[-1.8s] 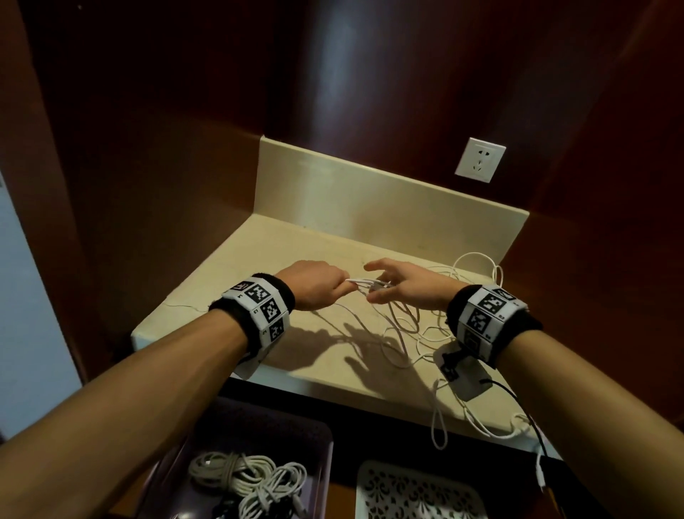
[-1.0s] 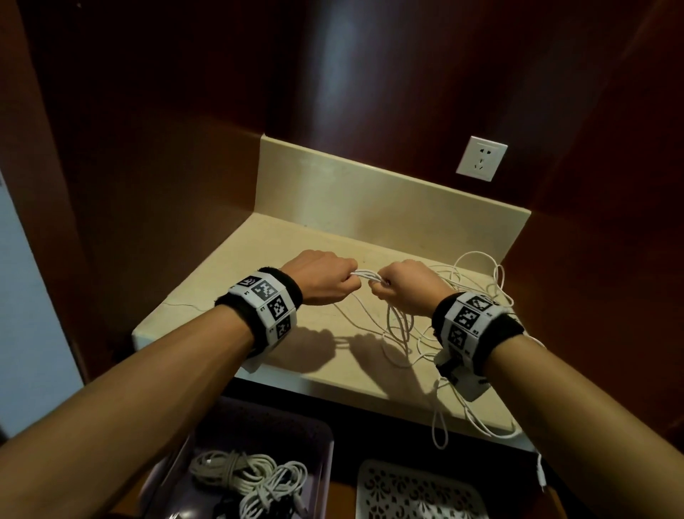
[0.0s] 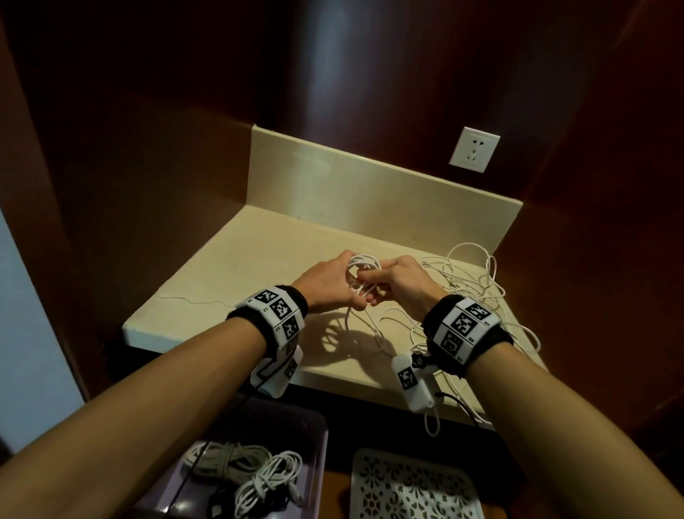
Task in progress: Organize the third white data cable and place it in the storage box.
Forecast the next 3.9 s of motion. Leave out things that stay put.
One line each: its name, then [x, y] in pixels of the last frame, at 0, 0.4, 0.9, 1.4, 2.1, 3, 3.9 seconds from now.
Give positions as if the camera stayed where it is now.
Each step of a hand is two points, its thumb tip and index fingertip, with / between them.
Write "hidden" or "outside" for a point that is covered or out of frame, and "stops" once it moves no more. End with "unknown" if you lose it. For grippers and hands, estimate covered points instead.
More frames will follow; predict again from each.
white data cable: [363, 268] [364, 267] [362, 276] [362, 290] [363, 287] [353, 276] [339, 253]
left hand: [365, 308]/[364, 267] [356, 299]/[361, 289] [346, 297]/[351, 292] [352, 304]/[365, 261] [364, 289]/[343, 291] [348, 279]/[330, 285] [330, 254]/[318, 275]
right hand: [360, 279]/[357, 284] [369, 276]/[358, 276] [378, 283]/[366, 261] [368, 290]/[379, 282] [368, 283]/[385, 282] [356, 276]/[372, 274] [338, 301]/[347, 316]

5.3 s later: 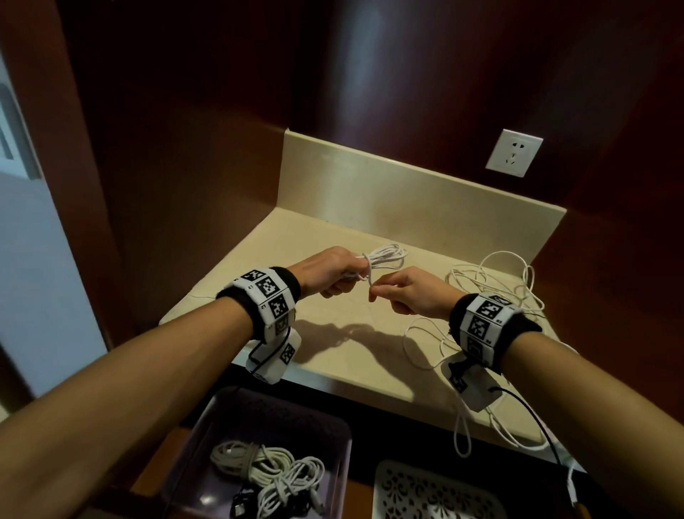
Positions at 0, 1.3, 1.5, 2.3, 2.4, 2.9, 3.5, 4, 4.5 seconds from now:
white data cable: [375, 258] [373, 244] [374, 250] [386, 265] [388, 264] [388, 255] [390, 265] [390, 261] [381, 258]
left hand: [370, 266]/[357, 275] [365, 247]/[355, 265] [367, 254]/[356, 268] [381, 274]/[376, 258] [381, 271]/[368, 264] [382, 262]/[376, 277] [391, 276]/[384, 279] [383, 265]/[381, 274] [373, 258]/[371, 271]
right hand: [372, 287]/[374, 303] [383, 260]/[394, 215] [387, 265]/[381, 225] [397, 264]/[402, 279] [397, 262]/[399, 277] [391, 269]/[396, 234] [393, 258]/[389, 270] [397, 267]/[389, 269] [399, 292]/[396, 293]

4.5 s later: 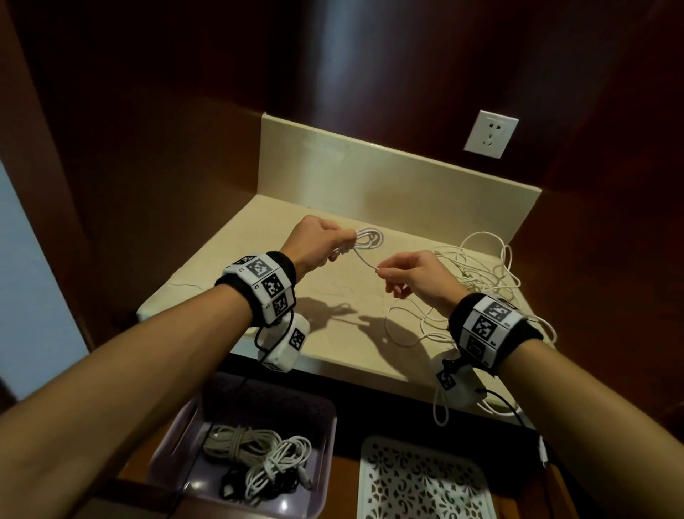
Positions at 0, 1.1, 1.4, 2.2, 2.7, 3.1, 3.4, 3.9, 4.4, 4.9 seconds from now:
white data cable: [360, 240] [365, 238] [365, 244] [358, 257] [361, 275] [365, 270] [368, 277] [363, 294] [346, 346] [326, 377]
left hand: [352, 240]/[350, 252] [354, 242]/[356, 251] [356, 247]/[360, 251] [364, 275]/[348, 269] [369, 292]/[347, 287] [356, 279]/[350, 281] [360, 285]/[357, 281] [362, 297]/[357, 280] [335, 334]/[336, 332] [316, 359]/[309, 357]
right hand: [379, 273]/[377, 274] [375, 251]/[377, 272] [377, 258]/[373, 265] [394, 254]/[386, 262] [378, 246]/[373, 260] [410, 248]/[403, 257] [400, 260]/[400, 225] [371, 310]/[375, 311] [352, 346]/[354, 325] [336, 373]/[336, 355]

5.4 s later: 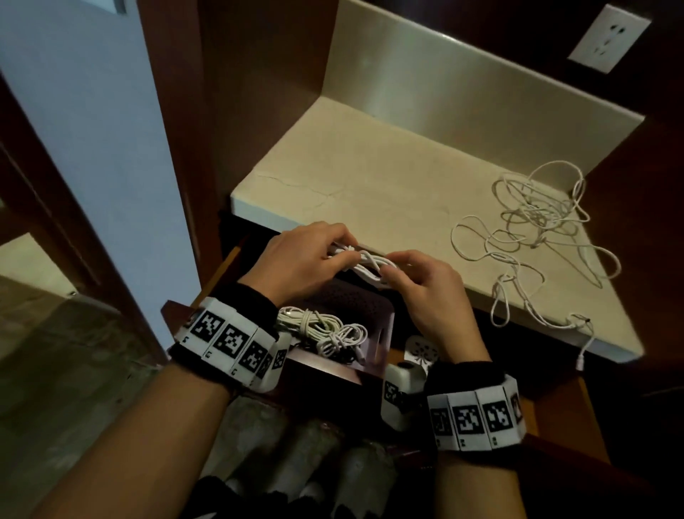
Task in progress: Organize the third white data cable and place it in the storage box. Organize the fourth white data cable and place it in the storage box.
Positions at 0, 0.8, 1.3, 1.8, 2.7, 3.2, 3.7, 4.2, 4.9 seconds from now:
white data cable: [366, 263] [324, 307] [302, 349] stops
white data cable: [507, 273] [507, 273] [507, 273] [507, 273] [496, 267] [491, 258] [487, 247] [481, 263] [490, 254]
left hand: [361, 253]/[356, 247] [329, 239]/[323, 221] [313, 237]/[307, 220] [334, 235]/[334, 209] [482, 233]/[476, 209] [499, 234]/[488, 221] [494, 227]/[482, 220] [490, 236]/[478, 231] [485, 228]/[473, 224]
right hand: [381, 265]/[379, 263] [338, 292]/[343, 294] [314, 306]/[316, 300] [367, 260]/[370, 242] [524, 279]/[505, 258] [510, 255]/[514, 261] [516, 237]/[517, 226] [482, 284]/[490, 287] [496, 290]/[507, 296]

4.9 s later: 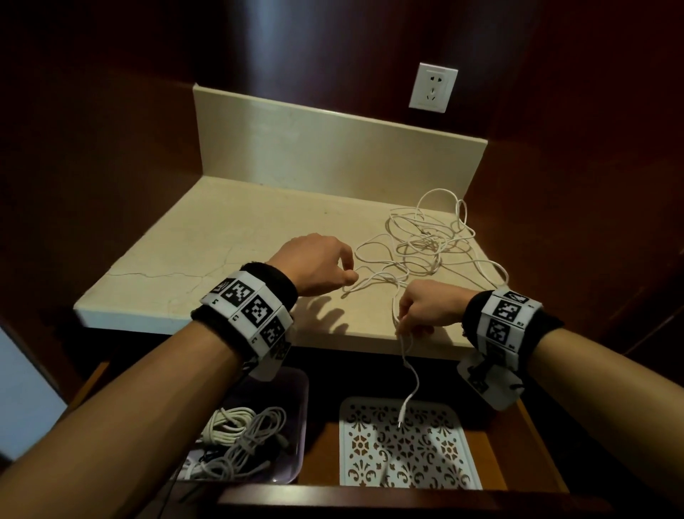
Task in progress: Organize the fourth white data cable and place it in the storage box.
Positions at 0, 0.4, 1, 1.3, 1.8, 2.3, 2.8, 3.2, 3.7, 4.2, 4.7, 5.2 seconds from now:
white data cable: [392, 291] [376, 269] [356, 249] [357, 246] [357, 245] [348, 242] [355, 250] [340, 246] [337, 240] [322, 250] [331, 243] [356, 238]
left hand: [358, 273]/[351, 271] [345, 263]/[350, 244] [322, 248]/[320, 253] [301, 239]/[297, 243] [345, 231]/[345, 233] [332, 231]/[327, 237] [322, 231]/[321, 237] [327, 235]/[323, 241] [320, 218]/[320, 229] [291, 219]/[293, 228] [296, 214]/[298, 217] [337, 241]/[352, 231]
right hand: [397, 329]/[407, 334] [385, 264]/[384, 268] [385, 247]/[380, 251] [411, 245]/[410, 250] [364, 250]/[359, 242] [371, 245]/[370, 251] [396, 246]/[387, 232] [349, 240]/[342, 243] [346, 231]/[338, 237] [341, 251]/[332, 246] [359, 251]/[353, 251] [365, 235]/[360, 236]

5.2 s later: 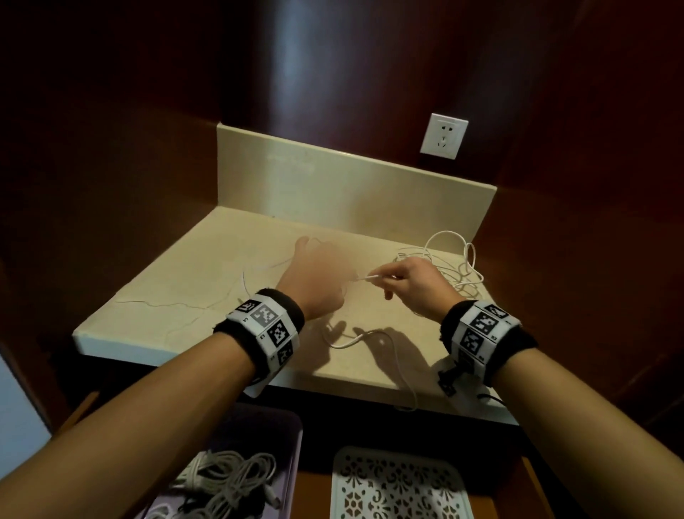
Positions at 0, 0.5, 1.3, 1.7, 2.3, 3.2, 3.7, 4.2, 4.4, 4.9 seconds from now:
white data cable: [361, 279] [353, 278] [353, 286] [349, 281] [338, 281] [356, 304] [358, 295] [354, 276] [350, 269] [345, 267]
left hand: [342, 281]/[358, 271] [335, 269]/[339, 271] [346, 277]/[351, 277] [341, 274]/[351, 270] [333, 268]/[339, 266] [355, 280]/[359, 296] [346, 314]/[361, 311] [335, 274]/[344, 279] [336, 265]/[346, 265] [330, 269]/[339, 264]
right hand: [371, 277]/[365, 277] [390, 288]/[381, 281] [376, 314]/[377, 318] [370, 293]/[370, 294] [355, 299]/[353, 315] [377, 275]/[363, 277] [405, 264]/[391, 268] [416, 280]/[400, 257] [368, 269]/[357, 275] [366, 255]/[367, 274]

